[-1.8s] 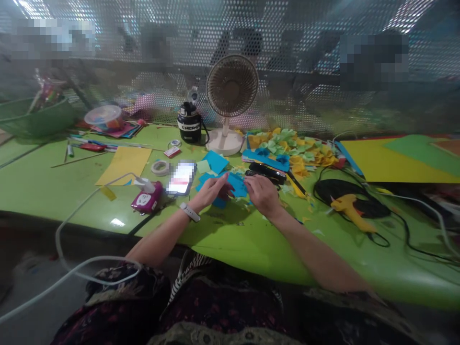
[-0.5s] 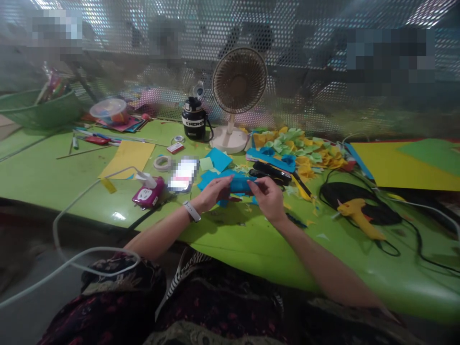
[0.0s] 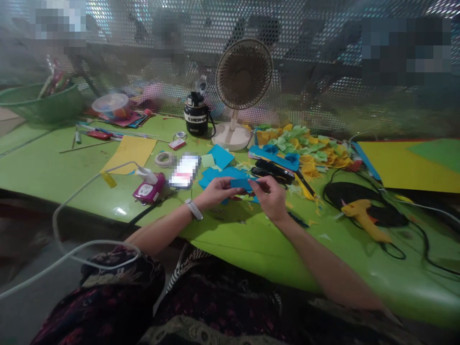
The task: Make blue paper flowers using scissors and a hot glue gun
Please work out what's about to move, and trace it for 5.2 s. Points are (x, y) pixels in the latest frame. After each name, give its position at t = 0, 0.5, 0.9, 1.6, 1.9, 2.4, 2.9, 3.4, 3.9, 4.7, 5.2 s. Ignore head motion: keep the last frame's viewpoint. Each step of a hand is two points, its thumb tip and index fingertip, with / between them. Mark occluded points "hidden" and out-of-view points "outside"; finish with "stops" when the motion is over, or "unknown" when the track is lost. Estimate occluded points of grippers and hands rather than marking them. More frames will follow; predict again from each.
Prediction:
left hand: (245, 191)/(244, 187) (244, 190)/(242, 186) (243, 188)/(240, 170) (241, 189)/(237, 170) (239, 185)/(233, 167) (237, 183)/(232, 166) (236, 186)/(235, 169) (236, 176)/(230, 177) (235, 176)/(227, 178) (242, 189)/(242, 190) (244, 191)/(245, 194)
right hand: (249, 182)/(254, 187) (251, 180)/(258, 180) (241, 187)/(248, 188) (241, 189)/(252, 193) (247, 184)/(250, 187) (250, 188)/(248, 191) (251, 192)/(259, 194) (241, 189)/(244, 197) (250, 186)/(248, 175) (245, 185)/(248, 188) (243, 186)/(248, 191)

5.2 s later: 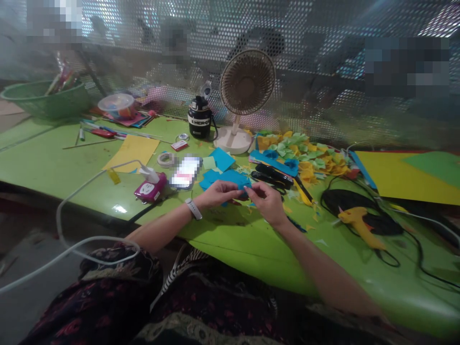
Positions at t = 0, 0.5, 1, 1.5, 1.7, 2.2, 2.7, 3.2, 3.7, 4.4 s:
black-handled scissors: (267, 181) (267, 181) (267, 181) (267, 181) (267, 181) (267, 181) (267, 181) (267, 181) (271, 187) (276, 194)
left hand: (245, 193)/(245, 196) (245, 193)/(244, 197) (246, 195)/(237, 201) (247, 198)/(239, 200) (246, 196)/(239, 198) (246, 198)/(234, 199) (247, 202)/(237, 204) (247, 199)/(237, 200) (251, 198)/(240, 201) (251, 199)/(244, 201)
right hand: (244, 188)/(248, 194) (243, 189)/(249, 195) (247, 186)/(253, 193) (244, 189)/(251, 197) (243, 190)/(255, 202) (244, 189)/(254, 202) (244, 190)/(251, 203) (243, 191)/(249, 202) (267, 186)/(266, 186) (280, 203)/(280, 197)

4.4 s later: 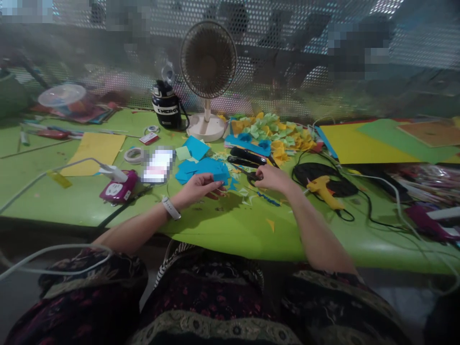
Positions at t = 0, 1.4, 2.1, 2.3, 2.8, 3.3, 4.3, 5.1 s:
blue paper piece: (219, 178) (224, 169) (218, 167) (219, 168) (220, 169) (220, 169) (223, 170) (226, 173)
black-handled scissors: (249, 174) (244, 181) stops
left hand: (224, 183)/(220, 186) (229, 172)/(220, 179) (225, 169)/(216, 177) (226, 170)/(218, 178) (226, 171)/(217, 179) (225, 172)/(219, 179) (226, 172)/(217, 180) (224, 170)/(221, 177)
right hand: (256, 183)/(257, 178) (239, 192)/(249, 187) (236, 190)/(243, 191) stops

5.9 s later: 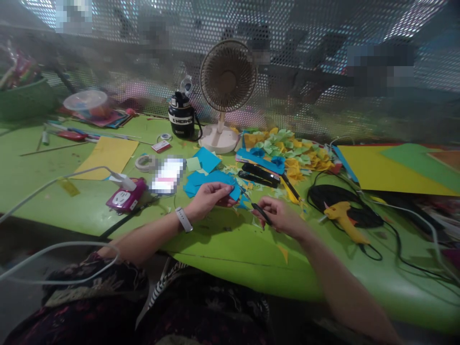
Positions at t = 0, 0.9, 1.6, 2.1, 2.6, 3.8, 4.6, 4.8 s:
blue paper piece: (235, 193) (234, 194) (235, 193) (232, 198) (234, 198) (239, 200) (231, 226) (231, 226)
black-handled scissors: (255, 206) (259, 204) (262, 194) (261, 193) (261, 195) (253, 194) stops
left hand: (235, 187)/(231, 192) (235, 189)/(231, 193) (232, 187)/(230, 189) (233, 195)/(230, 192) (237, 198)/(236, 186) (240, 205)/(239, 187) (211, 159)/(209, 157) (202, 155)/(202, 152)
right hand: (247, 211)/(259, 215) (251, 212)/(264, 214) (262, 200)/(267, 202) (261, 199)/(264, 197) (260, 200)/(267, 200) (243, 206)/(246, 209) (240, 214)/(243, 214) (249, 204)/(252, 207)

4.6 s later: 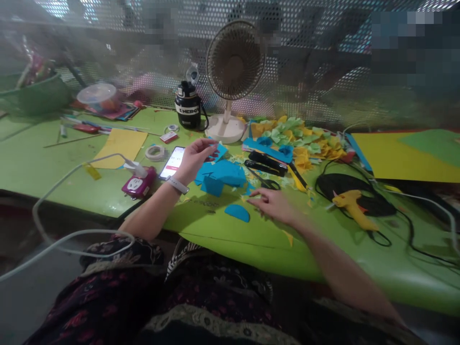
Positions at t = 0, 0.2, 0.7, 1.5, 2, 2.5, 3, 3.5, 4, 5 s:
blue paper piece: (212, 186) (212, 186) (210, 184) (209, 183) (209, 183) (209, 184) (210, 181) (243, 178) (250, 190) (254, 194)
left hand: (218, 146)/(216, 145) (209, 143)/(209, 141) (209, 171)/(204, 163) (209, 171)/(204, 163) (208, 171)/(203, 162) (208, 171)/(205, 161) (207, 161)/(205, 158) (244, 177)/(239, 178) (252, 189)/(244, 190) (253, 199)/(246, 199)
right hand: (247, 201)/(249, 202) (256, 191)/(258, 195) (259, 190)/(260, 193) (257, 194)/(257, 194) (257, 195)/(257, 194) (256, 196)/(257, 195) (256, 196)/(257, 195) (255, 187)/(253, 190) (261, 180)/(258, 193) (255, 186)/(260, 195)

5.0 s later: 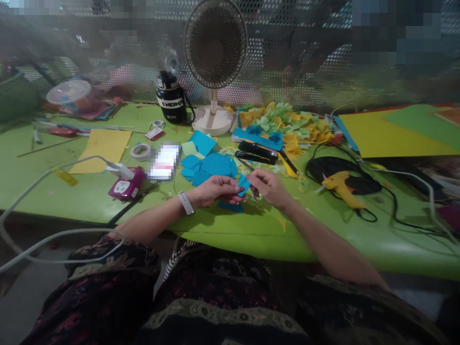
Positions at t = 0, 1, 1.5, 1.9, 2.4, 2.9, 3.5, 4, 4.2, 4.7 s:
blue paper piece: (244, 185) (242, 199) (239, 179) (240, 184) (241, 178) (242, 179) (243, 180) (245, 187) (245, 190) (243, 192)
left hand: (244, 190)/(238, 191) (247, 197)/(240, 200) (237, 177)/(234, 181) (239, 182)/(235, 183) (238, 182)/(241, 179) (241, 183)/(243, 182) (242, 183)/(242, 184) (244, 186)/(242, 191) (242, 188)/(240, 193) (245, 194)/(237, 198)
right hand: (245, 177)/(252, 185) (240, 187)/(251, 196) (246, 190)/(237, 190) (243, 190)/(237, 191) (243, 181)/(247, 182) (243, 181)/(247, 181) (244, 181)/(249, 180) (244, 181)/(257, 192) (243, 185)/(255, 194) (241, 187)/(254, 197)

